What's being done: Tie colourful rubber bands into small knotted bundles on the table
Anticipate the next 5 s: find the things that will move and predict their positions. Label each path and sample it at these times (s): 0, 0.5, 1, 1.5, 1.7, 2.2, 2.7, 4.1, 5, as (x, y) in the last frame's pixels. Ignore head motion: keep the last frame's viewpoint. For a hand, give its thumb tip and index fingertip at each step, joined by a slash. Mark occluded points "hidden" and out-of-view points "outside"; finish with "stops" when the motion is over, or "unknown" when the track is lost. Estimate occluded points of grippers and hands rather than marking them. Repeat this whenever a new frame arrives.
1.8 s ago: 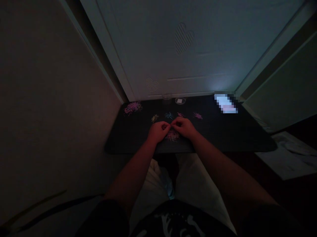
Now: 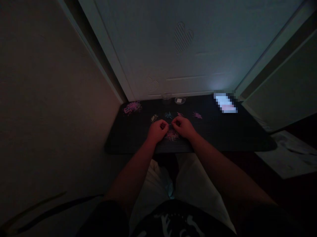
blue rubber band: (171, 123) (172, 117) (171, 116) hidden hidden hidden hidden hidden hidden
right hand: (174, 124)/(173, 125) (174, 118)/(173, 119) (174, 118)/(172, 117) (181, 118)/(177, 114) (181, 118)/(178, 116) (182, 120)/(179, 119) (177, 124)/(173, 122) stops

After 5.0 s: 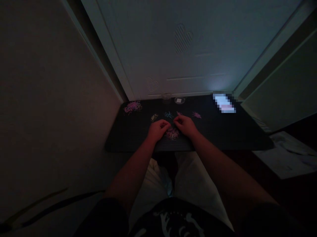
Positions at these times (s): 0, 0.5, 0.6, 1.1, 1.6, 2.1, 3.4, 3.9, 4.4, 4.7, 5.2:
left hand: (170, 126)/(170, 126) (169, 124)/(170, 124) (169, 124)/(171, 124) (169, 126)/(169, 125) (170, 126)/(169, 124) (169, 126)/(169, 124) (167, 127)/(168, 123) (166, 127)/(167, 121) (167, 126)/(167, 120) (168, 126)/(167, 121) (168, 127)/(168, 124)

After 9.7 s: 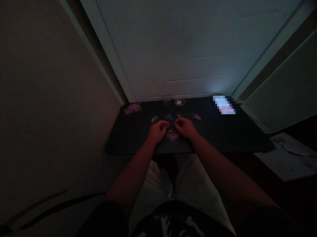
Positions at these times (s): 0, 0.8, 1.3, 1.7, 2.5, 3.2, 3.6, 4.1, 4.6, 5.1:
right hand: (176, 125)/(175, 126) (174, 126)/(173, 127) (173, 128)/(172, 127) (174, 127)/(174, 127) (178, 121)/(180, 122) (172, 128)/(171, 127) (175, 124)/(173, 125) (178, 122)/(177, 121) (173, 127)/(172, 127) (174, 126)/(173, 126)

